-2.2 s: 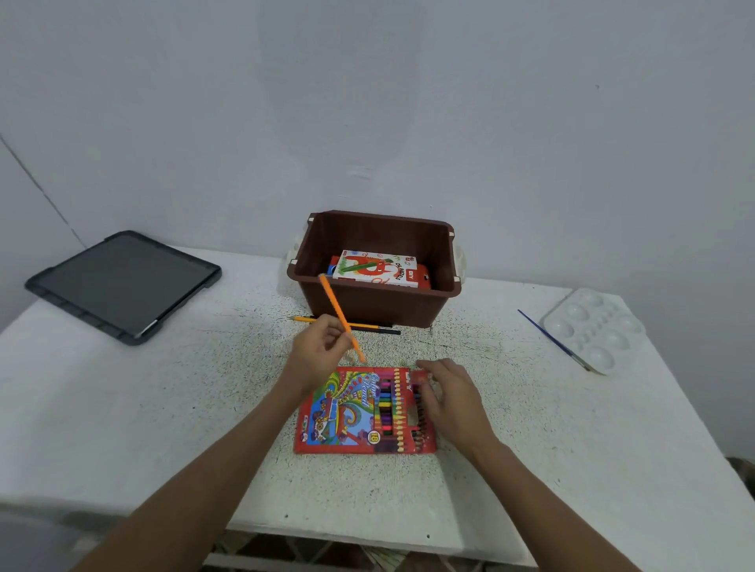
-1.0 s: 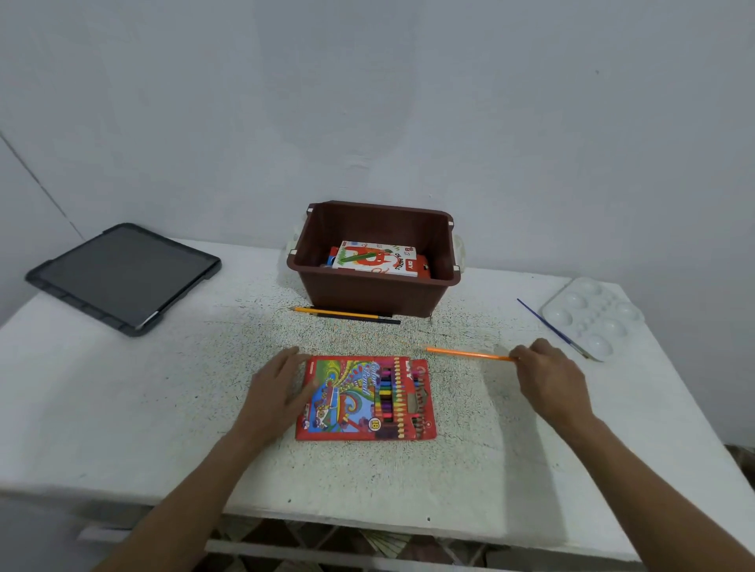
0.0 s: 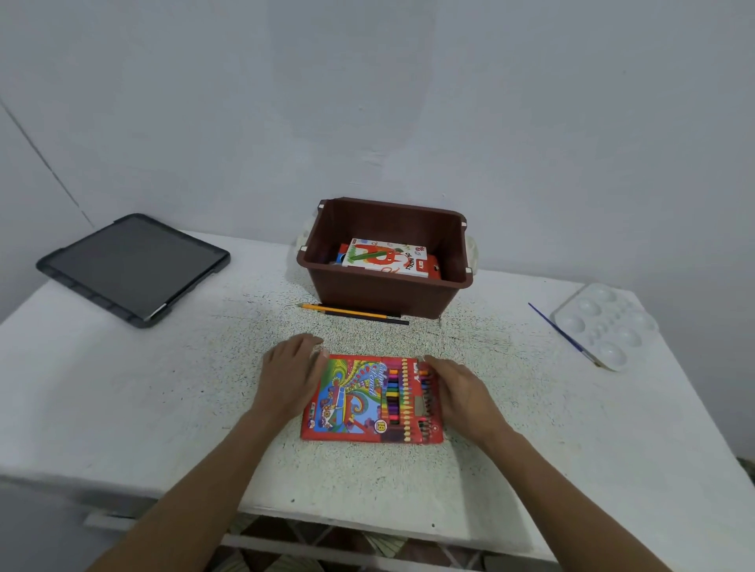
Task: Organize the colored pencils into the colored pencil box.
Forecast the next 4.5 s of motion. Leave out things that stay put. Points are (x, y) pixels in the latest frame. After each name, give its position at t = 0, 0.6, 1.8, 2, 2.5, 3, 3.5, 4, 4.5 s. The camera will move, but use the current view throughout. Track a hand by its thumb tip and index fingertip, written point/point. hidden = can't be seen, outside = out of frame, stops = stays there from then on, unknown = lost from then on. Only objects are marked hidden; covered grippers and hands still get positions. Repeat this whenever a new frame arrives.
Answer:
dark brown colored pencil: (363, 318) (363, 333) (456, 354) (484, 357) (425, 364) hidden hidden hidden hidden
yellow colored pencil: (342, 311) (342, 311) (342, 311) (342, 311) (342, 311) (342, 311) (350, 327) (339, 301) (364, 332)
left hand: (324, 352)/(318, 346) (329, 346)/(331, 325) (343, 348)/(334, 339) (331, 369)/(321, 344) (333, 368)/(322, 345) (325, 331)/(319, 306) (311, 342)/(315, 333) (357, 326)/(353, 317) (392, 345)/(386, 339)
right hand: (424, 387)/(423, 359) (432, 385)/(425, 354) (502, 369)/(497, 363) (540, 372)/(530, 367) (451, 387)/(446, 367) (427, 398)/(425, 364) (433, 390)/(424, 366) (435, 363)/(432, 339) (413, 355)/(408, 342)

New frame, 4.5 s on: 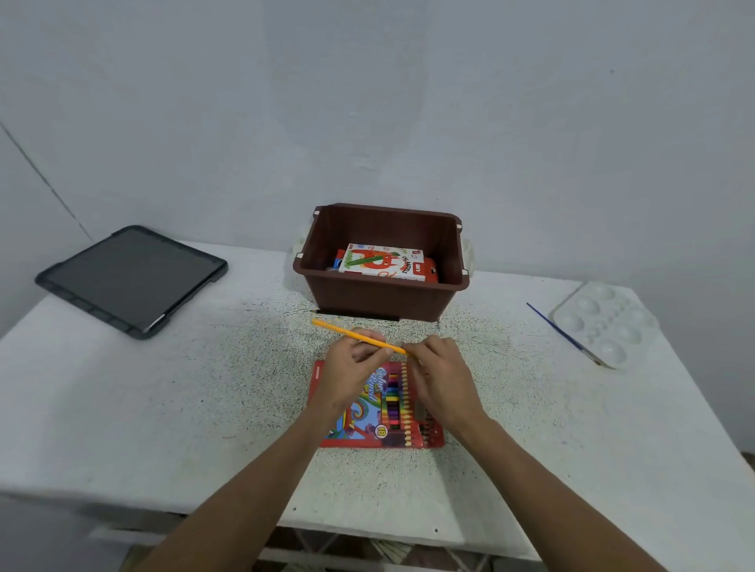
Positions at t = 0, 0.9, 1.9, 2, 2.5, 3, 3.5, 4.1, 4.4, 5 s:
yellow colored pencil: (361, 337) (450, 366) hidden hidden hidden hidden hidden hidden hidden hidden
black colored pencil: (356, 315) (356, 315) (356, 315) (356, 315) (357, 324) (355, 324) (353, 344) (459, 355) (462, 360) (469, 360)
left hand: (389, 350)/(383, 343) (323, 374)/(314, 361) (322, 346)/(314, 335) (316, 341)/(314, 324) (311, 338)/(316, 316) (343, 338)/(344, 332) (385, 362)/(381, 353) (334, 372)/(319, 353) (332, 383)/(316, 358) (332, 386)/(316, 360)
right hand: (411, 359)/(405, 346) (504, 380)/(494, 369) (425, 392)/(426, 367) (426, 385)/(427, 362) (429, 379)/(428, 360) (432, 370)/(426, 351) (408, 363)/(403, 353) (519, 373)/(511, 367) (532, 379)/(518, 366) (542, 373)/(524, 357)

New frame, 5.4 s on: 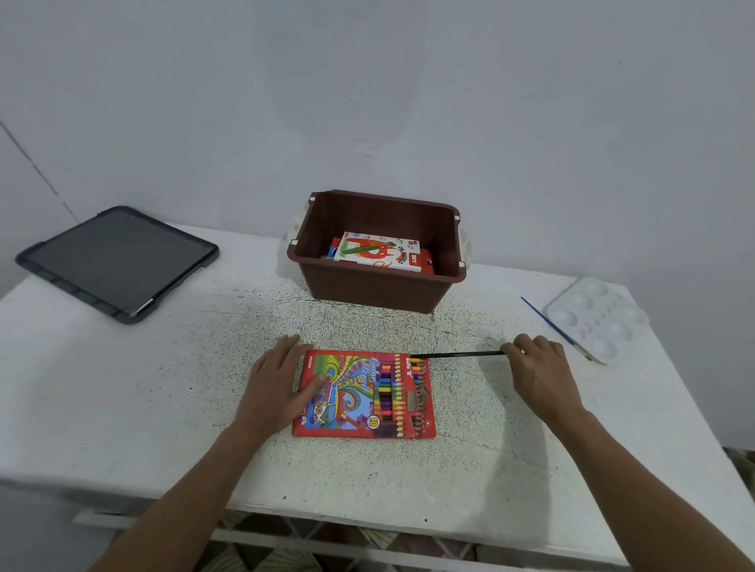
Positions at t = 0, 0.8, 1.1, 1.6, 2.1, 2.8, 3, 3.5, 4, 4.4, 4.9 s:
black colored pencil: (460, 354) (458, 355) (452, 356) (417, 357) hidden hidden hidden hidden hidden hidden hidden
left hand: (324, 376)/(308, 351) (325, 376)/(308, 349) (325, 376)/(308, 349) (328, 376)/(311, 348) (327, 378)/(311, 349) (331, 388)/(313, 348) (331, 386)/(313, 343) (337, 401)/(325, 349) (342, 409)/(334, 357) (344, 418)/(337, 358) (344, 417)/(336, 357)
right hand: (530, 367)/(513, 352) (522, 368)/(506, 353) (498, 367)/(488, 356) (421, 382)/(426, 360) (428, 368)/(427, 356) (409, 387)/(419, 353) (406, 388)/(423, 351) (400, 394)/(424, 351) (397, 393)/(425, 350) (395, 393)/(426, 349) (395, 406)/(426, 358)

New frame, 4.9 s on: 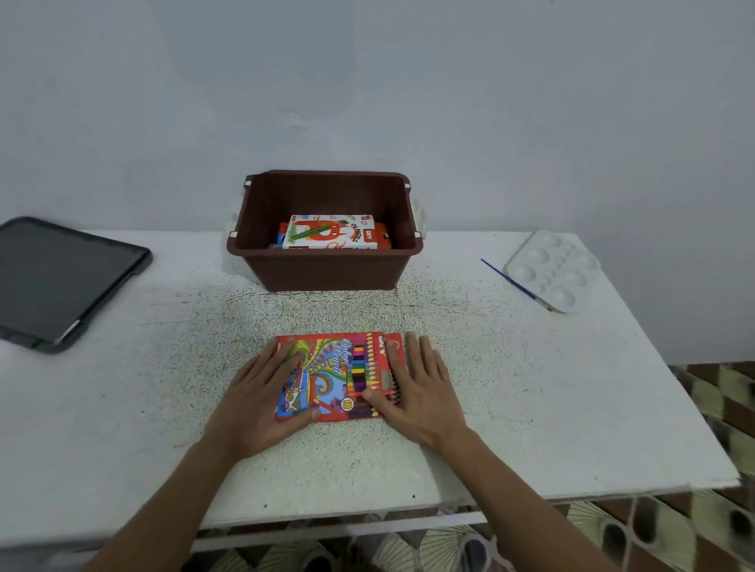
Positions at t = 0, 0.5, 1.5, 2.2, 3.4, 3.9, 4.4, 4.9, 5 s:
right hand: (368, 391)/(394, 337) (369, 398)/(397, 341) (368, 422)/(399, 361) (367, 431)/(405, 369) (366, 423)/(401, 365) (378, 385)/(388, 385) (392, 370)/(388, 365) (388, 364)/(386, 363) (391, 364)/(393, 360)

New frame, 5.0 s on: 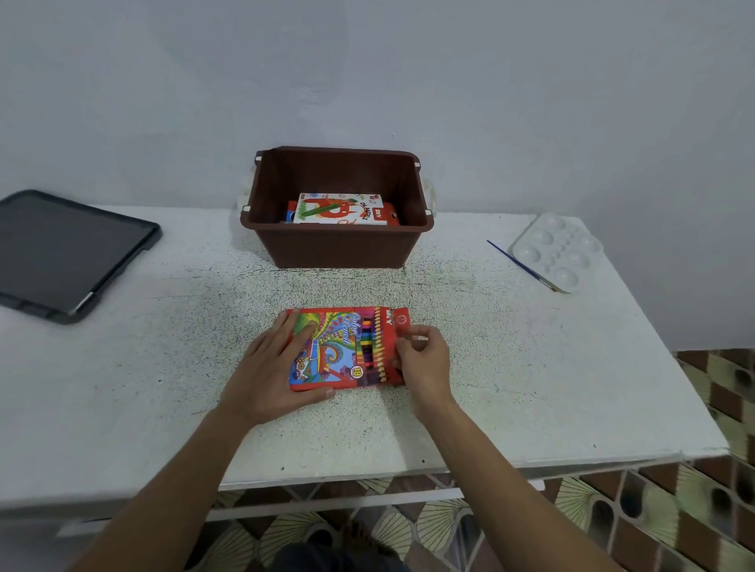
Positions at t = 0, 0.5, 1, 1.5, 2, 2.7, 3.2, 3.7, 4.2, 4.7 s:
red colored pencil box: (350, 348) (350, 348) (351, 348) (350, 348) (343, 346) (340, 347) (340, 346) (337, 346) (325, 332) (320, 201)
left hand: (332, 389)/(310, 321) (332, 389)/(310, 320) (333, 390)/(311, 321) (332, 390)/(311, 321) (333, 389)/(312, 319) (332, 390)/(308, 322) (333, 391)/(309, 321) (313, 353)/(315, 319) (304, 327)/(299, 301) (309, 180)/(309, 173)
right hand: (402, 337)/(403, 334) (390, 333)/(386, 341) (389, 333)/(395, 337) (391, 340)/(399, 343) (376, 342)/(391, 314) (329, 354)/(371, 319) (326, 359)/(359, 316) (349, 347)/(353, 338) (351, 317)/(362, 290) (355, 183)/(355, 161)

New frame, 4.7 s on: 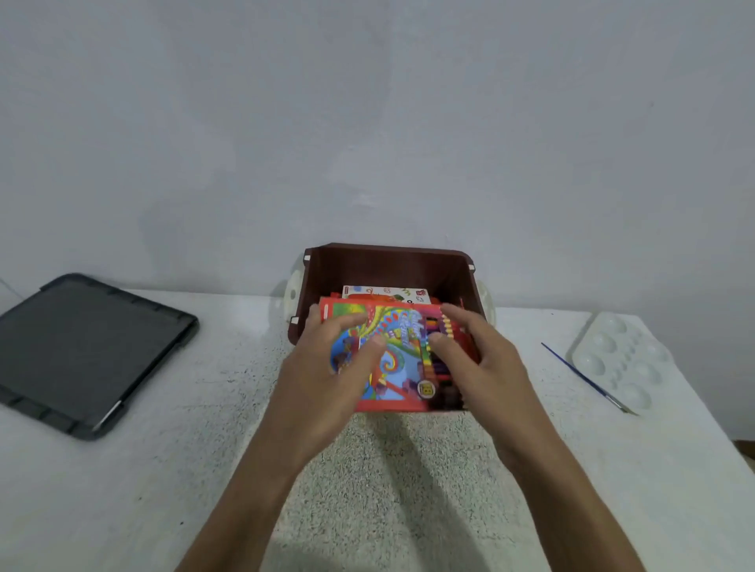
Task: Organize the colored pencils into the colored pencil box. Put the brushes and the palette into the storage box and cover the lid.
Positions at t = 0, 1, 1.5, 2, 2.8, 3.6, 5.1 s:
red colored pencil box: (393, 355) (388, 309) (398, 309) stops
blue paintbrush: (587, 379) (587, 379) (587, 379) (587, 379) (567, 363) (556, 377) (408, 399)
black paintbrush: hidden hidden hidden hidden (462, 362) (471, 364) (403, 389)
left hand: (383, 333)/(379, 318) (387, 310)/(370, 284) (413, 292)/(415, 288) (537, 376)/(543, 376) (472, 398)/(459, 385) (468, 400)/(469, 394) (328, 443)/(333, 431)
right hand: (431, 332)/(432, 308) (408, 300)/(415, 289) (510, 285)/(497, 283) (581, 373)/(571, 348) (581, 372)/(559, 372) (551, 401)/(546, 399) (400, 421)/(400, 425)

